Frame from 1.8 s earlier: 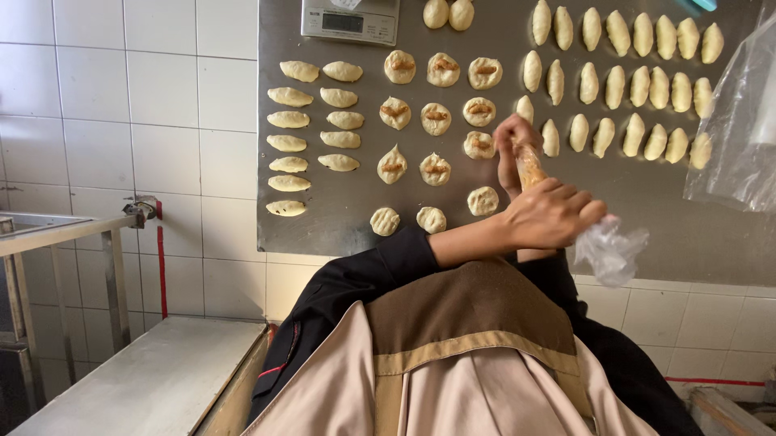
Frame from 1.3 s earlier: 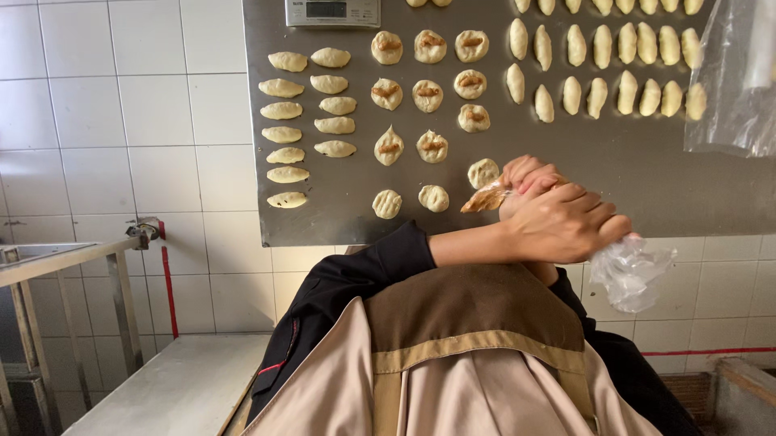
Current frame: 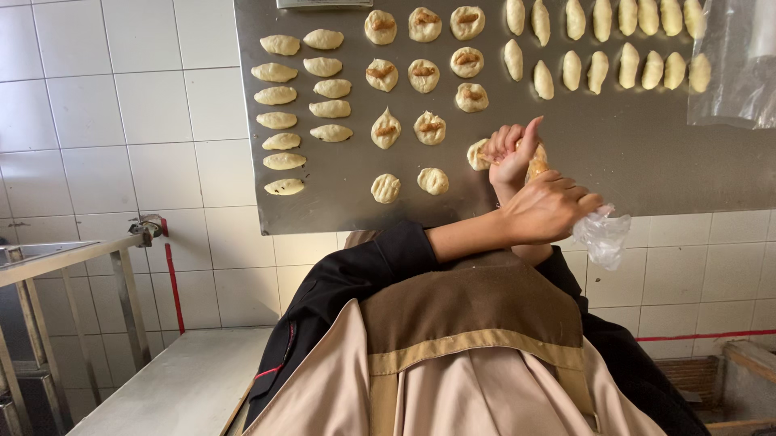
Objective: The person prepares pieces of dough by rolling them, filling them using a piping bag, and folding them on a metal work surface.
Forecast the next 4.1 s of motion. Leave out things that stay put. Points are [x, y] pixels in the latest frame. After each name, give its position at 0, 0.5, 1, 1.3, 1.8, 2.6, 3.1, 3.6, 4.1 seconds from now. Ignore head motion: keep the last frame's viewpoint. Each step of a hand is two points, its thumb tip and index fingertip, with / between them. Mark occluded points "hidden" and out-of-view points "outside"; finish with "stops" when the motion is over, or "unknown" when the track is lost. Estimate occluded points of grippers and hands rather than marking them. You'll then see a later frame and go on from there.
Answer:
piping bag with brown filling: [537, 167] [540, 171] [527, 194] [510, 191] [509, 194] [497, 199] [487, 189] [477, 185] [471, 197]
left hand: [581, 209]/[590, 201] [596, 221]/[590, 212] [580, 251]/[578, 239] [568, 241]/[565, 231] [560, 242]/[563, 233] [570, 246]/[548, 235] [545, 235]/[537, 227] [537, 225]/[532, 217] [544, 234]/[533, 222]
right hand: [542, 120]/[514, 152] [545, 126]/[519, 153] [538, 155]/[504, 179] [508, 149]/[487, 177] [512, 153]/[492, 177] [490, 179]/[481, 190] [488, 133]/[466, 167] [471, 139]/[457, 169] [462, 153]/[453, 182]

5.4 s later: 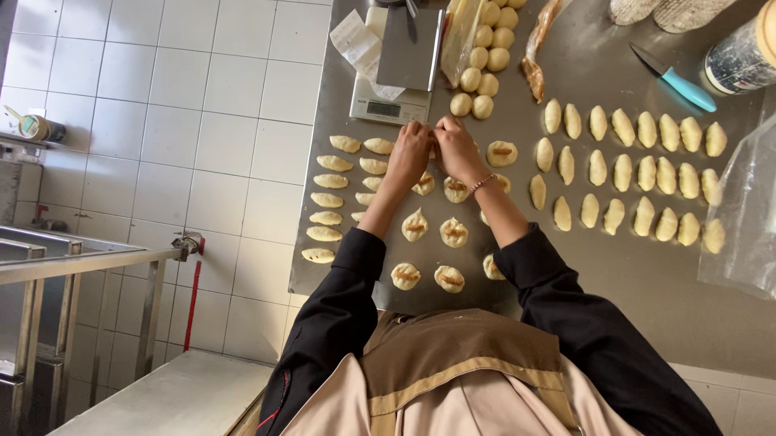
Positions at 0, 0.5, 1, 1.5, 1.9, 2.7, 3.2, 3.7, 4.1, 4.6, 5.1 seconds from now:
filled dough piece: [430, 143] [426, 156] [428, 154] [428, 158] [431, 144] [454, 173] [660, 341] [697, 342] [690, 345] stops
filled dough piece: [478, 160] [478, 160] [478, 160] [478, 160] [478, 160] [478, 160] [478, 160] [478, 160] [478, 160] [455, 155] [456, 143]
left hand: [428, 143]/[430, 131] [427, 175]/[427, 166] [426, 178]/[426, 161] [420, 165]/[414, 165] [422, 162]/[429, 127] [429, 177]/[430, 126] [443, 233]/[444, 221] [425, 232]/[426, 224] [439, 137]/[446, 125] [451, 156]/[452, 145] [446, 163]/[449, 155]
right hand: [439, 140]/[436, 136] [436, 169]/[436, 164] [447, 178]/[436, 157] [436, 168]/[440, 171] [438, 164]/[433, 148] [452, 185]/[462, 172] [661, 346]/[666, 339] [683, 339]/[690, 329] [476, 139]/[474, 130] [464, 154]/[465, 147] [469, 166]/[467, 161]

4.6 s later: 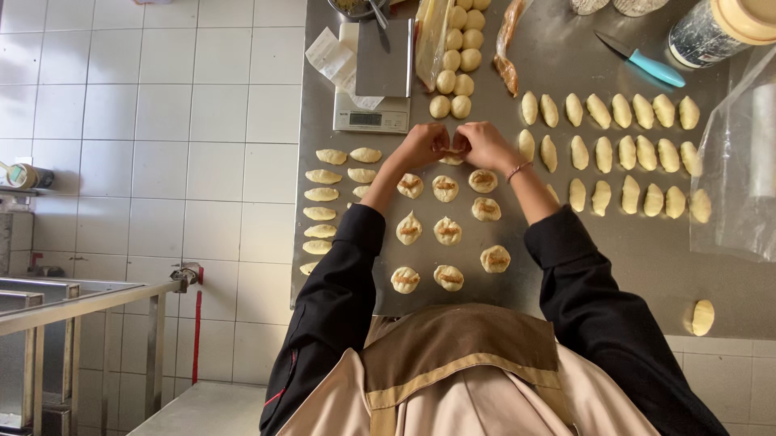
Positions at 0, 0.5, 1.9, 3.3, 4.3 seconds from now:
filled dough piece: [451, 154] [450, 145] [450, 161] [683, 293] [683, 293]
left hand: [446, 155]/[446, 145] [443, 162]/[445, 155] [427, 158]/[435, 117] [481, 145]/[471, 133] [475, 155]/[470, 141]
right hand: [459, 152]/[459, 145] [465, 163]/[463, 159] [444, 175]/[453, 160] [496, 140]/[490, 134] [501, 160]/[495, 148]

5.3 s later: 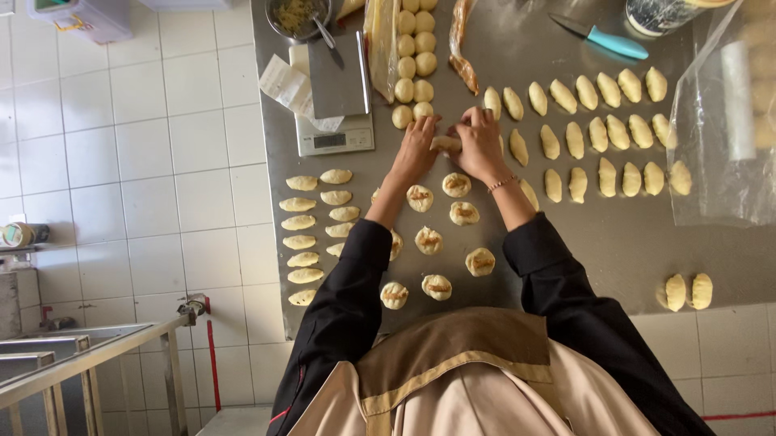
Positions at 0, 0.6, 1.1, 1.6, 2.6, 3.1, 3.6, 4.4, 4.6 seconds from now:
filled dough piece: [446, 143] [503, 179] [641, 270] [641, 278] stops
filled dough piece: [456, 185] [456, 185] [456, 185] [456, 185] [449, 172] [452, 175] [445, 146] [623, 280] [617, 263]
left hand: [438, 149]/[440, 114] [424, 167]/[416, 126] [405, 189]/[403, 173] [439, 153]/[440, 143] [445, 190]/[442, 183] [439, 177]/[433, 176] [439, 149]/[446, 125] [388, 181]/[385, 165] [386, 187]/[386, 172]
right hand: [449, 149]/[451, 129] [500, 194]/[508, 181] [640, 276]/[651, 273] [463, 161]/[455, 152] [459, 187]/[458, 181] [464, 172]/[467, 173] [454, 145]/[454, 132] [622, 283]/[636, 276] [606, 270]/[627, 256]

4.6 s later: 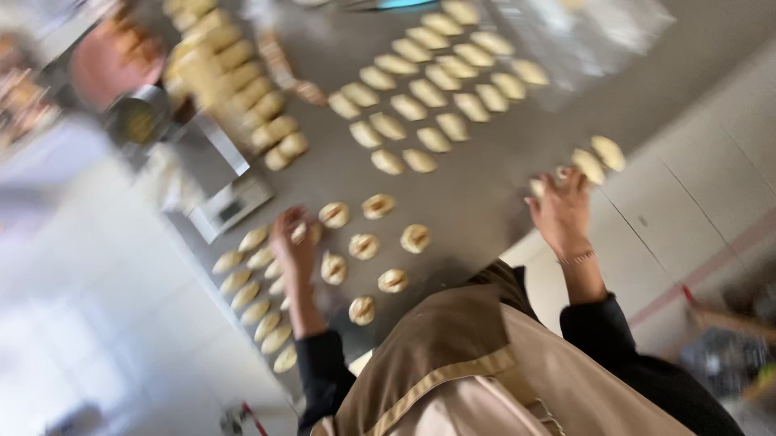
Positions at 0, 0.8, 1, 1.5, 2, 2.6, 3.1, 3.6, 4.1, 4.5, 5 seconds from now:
filled dough piece: [333, 216] [338, 204] [340, 206] [341, 213] [337, 208] [333, 214] [318, 186] [355, 188] [505, 199] [511, 208] [511, 208]
filled dough piece: [303, 231] [303, 231] [303, 231] [303, 231] [303, 231] [303, 231] [303, 231] [303, 231] [303, 231] [291, 218] [295, 217]
left hand: [307, 221]/[300, 208] [333, 212]/[329, 199] [338, 207]/[328, 198] [346, 235]/[347, 223] [347, 235]/[338, 215] [332, 229]/[335, 227] [313, 197]/[299, 168] [293, 212]/[270, 186] [265, 240]/[255, 230] [279, 213]/[279, 205] [288, 211]/[284, 208]
right hand: [531, 200]/[541, 180] [337, 205]/[338, 193] [341, 204]/[340, 193] [358, 221]/[350, 216] [359, 221]/[345, 208] [349, 213]/[347, 210] [324, 183]/[322, 177] [363, 195]/[366, 186] [503, 204]/[517, 192] [322, 199]/[317, 184] [301, 204]/[296, 200]

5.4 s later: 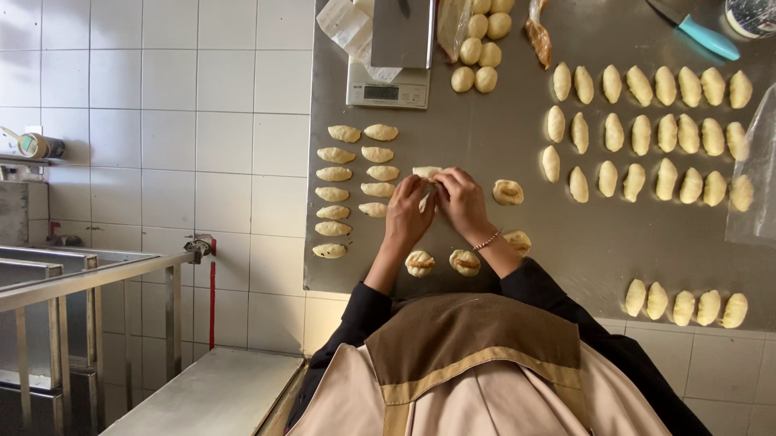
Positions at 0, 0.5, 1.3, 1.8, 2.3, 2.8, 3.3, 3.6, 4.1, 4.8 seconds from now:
filled dough piece: [427, 173] [428, 167] [450, 150] [462, 184] [632, 287] [623, 288] stops
filled dough piece: [508, 193] [508, 193] [508, 193] [508, 193] [508, 193] [502, 182] [501, 177] [507, 183] [506, 184] [508, 197]
left hand: [430, 195]/[426, 181] [428, 198]/[430, 176] [434, 154]/[447, 122] [429, 168]/[436, 140] [439, 176]/[439, 163] [497, 168]/[496, 166] [493, 157]/[494, 153] [500, 214]/[497, 196] [484, 214]/[498, 189] [487, 202]/[509, 171]
right hand: [436, 181]/[435, 176] [444, 185]/[434, 175] [448, 146]/[454, 110] [453, 189]/[462, 182] [606, 286]/[628, 275] [506, 178]/[508, 172] [512, 163]/[515, 159] [513, 208]/[511, 193] [512, 214]/[513, 193] [509, 207]/[504, 190]

